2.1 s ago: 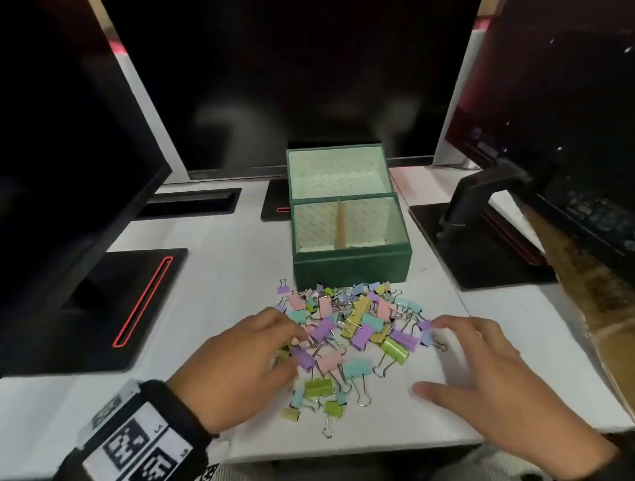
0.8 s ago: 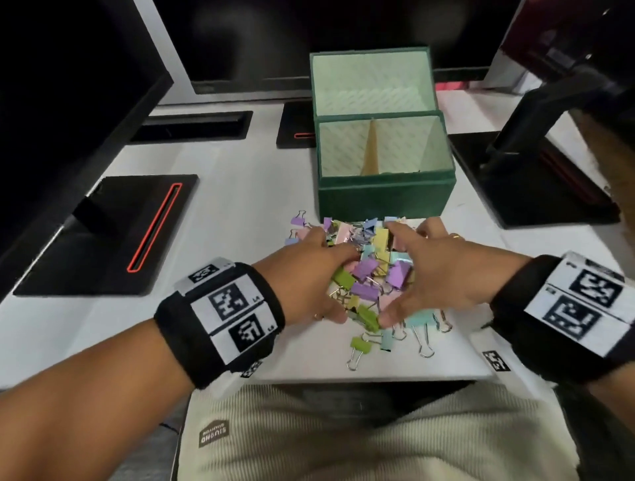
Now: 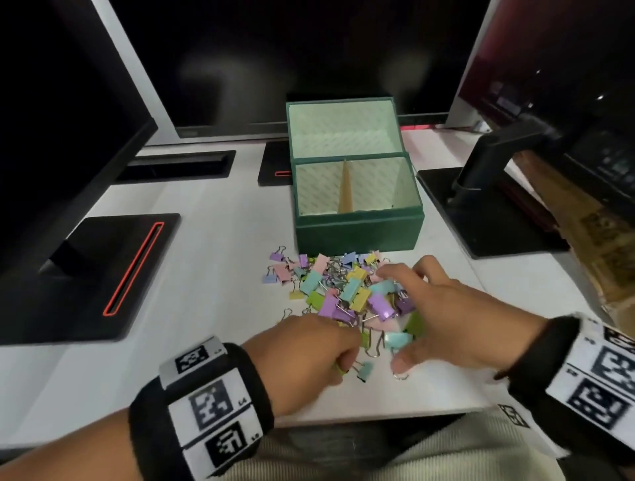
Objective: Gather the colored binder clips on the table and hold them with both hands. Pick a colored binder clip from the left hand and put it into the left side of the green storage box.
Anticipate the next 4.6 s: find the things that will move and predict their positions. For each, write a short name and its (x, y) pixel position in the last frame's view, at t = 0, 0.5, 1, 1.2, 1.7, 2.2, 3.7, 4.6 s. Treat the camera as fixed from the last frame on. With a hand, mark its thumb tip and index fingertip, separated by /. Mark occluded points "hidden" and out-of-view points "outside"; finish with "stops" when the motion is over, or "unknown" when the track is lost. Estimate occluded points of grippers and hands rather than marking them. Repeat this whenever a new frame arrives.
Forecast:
bunch of colored binder clips: (352, 298) (346, 295) (337, 286) (331, 283) (345, 269) (373, 254) (325, 273) (325, 277)
left hand: (338, 365)/(347, 362) (336, 340)/(329, 272) (332, 306)/(355, 261) (316, 302)/(346, 256) (333, 272)/(340, 234) (338, 226)/(354, 231) (310, 247)/(337, 236) (310, 250)/(342, 243)
right hand: (391, 383)/(371, 275) (364, 355)/(349, 259) (333, 316)/(330, 267) (329, 301)/(334, 265) (344, 290)/(349, 255) (367, 264)/(373, 233) (339, 289)/(333, 256) (351, 259)/(352, 260)

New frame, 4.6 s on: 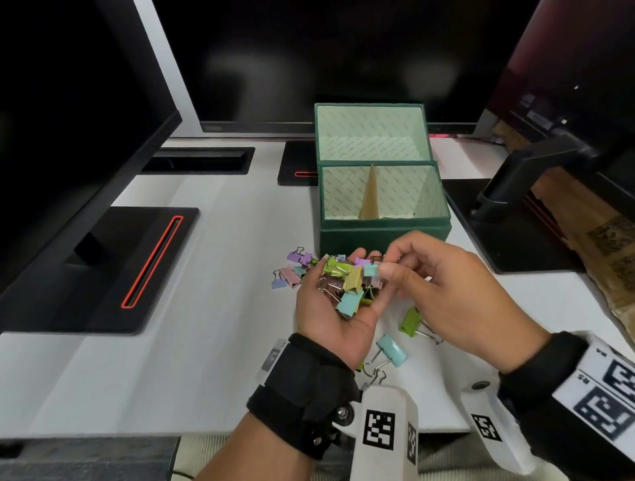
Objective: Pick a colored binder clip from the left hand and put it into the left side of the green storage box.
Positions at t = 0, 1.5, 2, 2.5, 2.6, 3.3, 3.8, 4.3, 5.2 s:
bunch of colored binder clips: (347, 283) (339, 283) (322, 286) (328, 291) (324, 290) (306, 288) (308, 283) (314, 286) (326, 287)
small teal binder clip: (371, 270) (389, 245) (410, 275) hidden hidden hidden hidden hidden hidden
pink binder clip: hidden (368, 276) (349, 283) (354, 288) (354, 286) (378, 260) (350, 184) hidden hidden
yellow binder clip: (353, 279) (343, 279) (324, 282) (332, 286) (330, 286) (314, 286) (315, 282) (321, 283) (333, 284)
purple binder clip: (362, 263) (353, 270) (335, 272) (342, 278) (339, 277) (323, 275) (324, 272) (329, 272) (342, 275)
lime green binder clip: (337, 268) (327, 266) (310, 268) (316, 273) (315, 272) (298, 272) (301, 267) (306, 268) (319, 269)
large teal binder clip: (349, 303) (339, 304) (318, 307) (326, 312) (323, 311) (305, 311) (307, 306) (312, 307) (325, 308)
left hand: (335, 254)/(367, 249) (324, 255)/(354, 248) (310, 255)/(338, 251) (312, 261)/(341, 259) (312, 261)/(339, 262) (292, 258)/(324, 258) (294, 252)/(326, 253) (300, 255)/(332, 255) (309, 256)/(344, 259)
right hand: (380, 268)/(382, 268) (381, 249)/(384, 238) (416, 279)/(403, 241) (348, 272)/(353, 279) (356, 265)/(355, 271) (393, 248)/(391, 246) (356, 174)/(360, 173) (359, 180)/(377, 194) (331, 184)/(328, 183)

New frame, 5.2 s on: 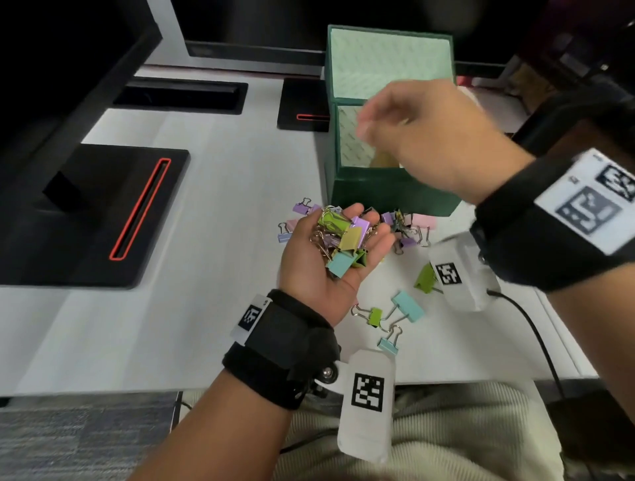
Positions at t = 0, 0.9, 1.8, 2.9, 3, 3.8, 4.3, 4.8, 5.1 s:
bunch of colored binder clips: (342, 241) (341, 236) (348, 236) (330, 224) (335, 225) (348, 231) (348, 228) (336, 227) (333, 228)
yellow binder clip: (350, 238) (400, 183) hidden hidden hidden hidden hidden hidden hidden
lime green binder clip: (334, 222) (334, 219) (342, 217) (366, 167) (368, 163) hidden hidden hidden hidden
large teal binder clip: (340, 263) (344, 253) (350, 257) (334, 240) (338, 242) (358, 240) (367, 203) (393, 118) hidden
yellow binder clip: hidden hidden hidden hidden hidden hidden (343, 247) (328, 245) (325, 247)
lime green binder clip: hidden hidden hidden (325, 200) (330, 200) (343, 211) (347, 214) (335, 215) (331, 218)
left hand: (323, 207)/(364, 211) (327, 204)/(361, 205) (332, 208)/(367, 199) (321, 193)/(347, 185) (325, 196)/(345, 185) (340, 206)/(363, 196) (334, 202)/(361, 190) (321, 200)/(351, 194) (317, 201)/(346, 195)
right hand: (359, 122)/(354, 121) (400, 170)/(392, 189) (354, 234)/(353, 210) (328, 206)/(338, 194) (336, 269)/(316, 232) (353, 259)/(336, 229) (367, 206)/(358, 192) (396, 91)/(393, 82) (376, 185)/(363, 181)

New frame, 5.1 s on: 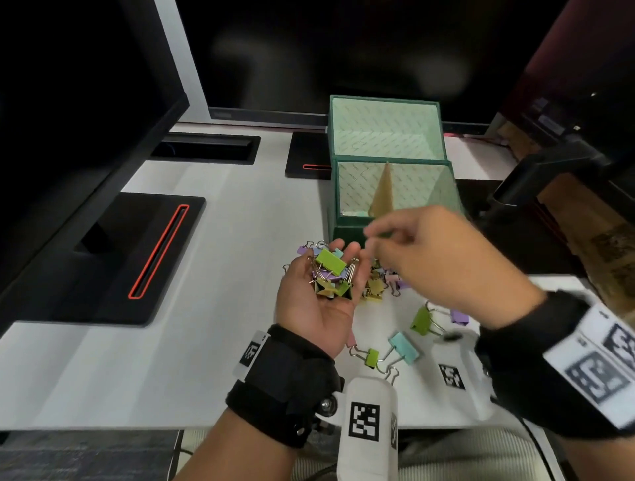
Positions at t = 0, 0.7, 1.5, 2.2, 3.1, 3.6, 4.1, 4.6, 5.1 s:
bunch of colored binder clips: (332, 272) (348, 271) (337, 268) (335, 270) (335, 262) (332, 260) (330, 266) (336, 268) (329, 262)
yellow binder clip: (325, 288) (353, 263) (384, 212) (376, 172) (360, 213) (360, 213) hidden hidden hidden
lime green binder clip: (342, 289) (346, 286) (349, 282) (350, 284) (354, 272) (402, 206) (371, 204) (362, 211) (362, 211)
lime green binder clip: (330, 262) (330, 260) (329, 257) (325, 261) (328, 255) (332, 258) (330, 263) (338, 263) (383, 184)
left hand: (318, 246)/(344, 242) (339, 244)/(364, 238) (314, 229)/(343, 233) (314, 235)/(345, 235) (310, 232)/(343, 227) (318, 229)/(353, 228) (317, 235)/(350, 235) (319, 237)/(350, 235) (315, 230)/(345, 229)
right hand: (369, 235)/(358, 230) (356, 273)/(353, 273) (392, 192)/(392, 181) (384, 168)/(382, 153) (357, 277)/(369, 269) (410, 195)/(404, 187) (371, 175)/(369, 169) (332, 278)/(329, 258) (379, 192)/(378, 169)

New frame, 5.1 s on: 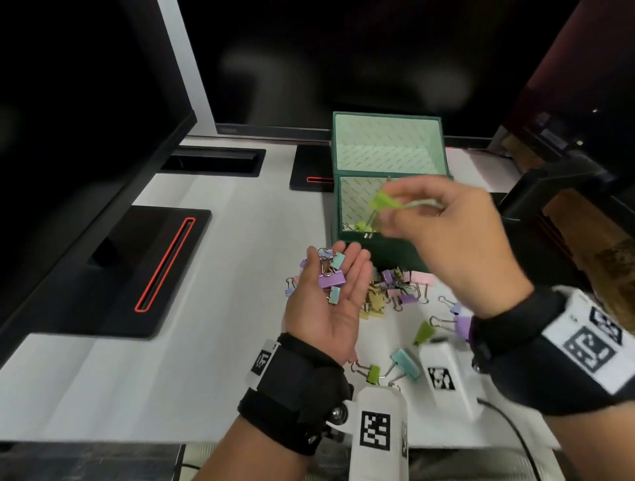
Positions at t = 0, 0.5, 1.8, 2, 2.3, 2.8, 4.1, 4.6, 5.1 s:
bunch of colored binder clips: (331, 277) (332, 282) (364, 291) (363, 290) (365, 293) (360, 294) (366, 309) hidden hidden
lime green binder clip: (384, 202) hidden (369, 229) stops
small light blue binder clip: (324, 254) (327, 256) (372, 273) (371, 272) (375, 270) (419, 227) hidden hidden hidden
purple binder clip: (331, 280) (333, 285) (360, 299) (360, 296) (363, 295) (358, 295) (367, 301) (390, 211) (352, 224)
small teal binder clip: (334, 295) (334, 301) hidden hidden hidden hidden (361, 319) (348, 321) (344, 315)
left hand: (318, 246)/(348, 244) (321, 248)/(341, 247) (343, 255)/(374, 253) (347, 256)/(371, 257) (354, 255)/(379, 256) (348, 258)/(377, 258) (352, 270)/(387, 269) (340, 272)/(372, 270) (329, 270)/(364, 261)
right hand: (380, 211)/(379, 189) (332, 256)/(340, 247) (367, 281)/(358, 267) (372, 284)/(344, 263) (380, 261)/(364, 254) (411, 230)/(404, 227) (370, 324)/(364, 293) (392, 210)/(385, 191) (337, 319)/(321, 310)

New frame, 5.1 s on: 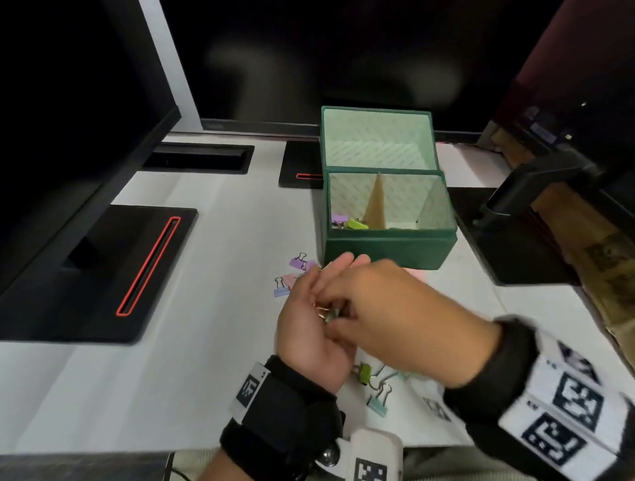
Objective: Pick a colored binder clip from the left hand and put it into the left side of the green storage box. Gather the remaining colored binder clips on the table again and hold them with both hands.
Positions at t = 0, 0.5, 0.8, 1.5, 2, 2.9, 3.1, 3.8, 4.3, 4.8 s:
pile of colored binder clips: (400, 301) (400, 301) (400, 301) (364, 309) (377, 330) (387, 320) (383, 317) (379, 304) (379, 306) (397, 306)
small teal binder clip: (332, 314) (414, 183) hidden hidden hidden hidden hidden hidden hidden hidden
left hand: (316, 268)/(352, 259) (340, 256)/(363, 248) (320, 263)/(345, 264) (312, 274)/(302, 277) (362, 375)/(345, 293) (332, 361)/(333, 264) (343, 353)/(346, 276) (365, 336)/(377, 307) (344, 299)/(373, 282) (354, 260)/(367, 250)
right hand: (324, 319)/(309, 310) (415, 186)/(417, 191) (428, 231)/(421, 237) (382, 335)/(393, 278) (373, 407)/(370, 281) (407, 386)/(403, 264) (390, 381)/(392, 260) (367, 343)/(359, 273) (351, 322)/(362, 289) (372, 296)/(379, 280)

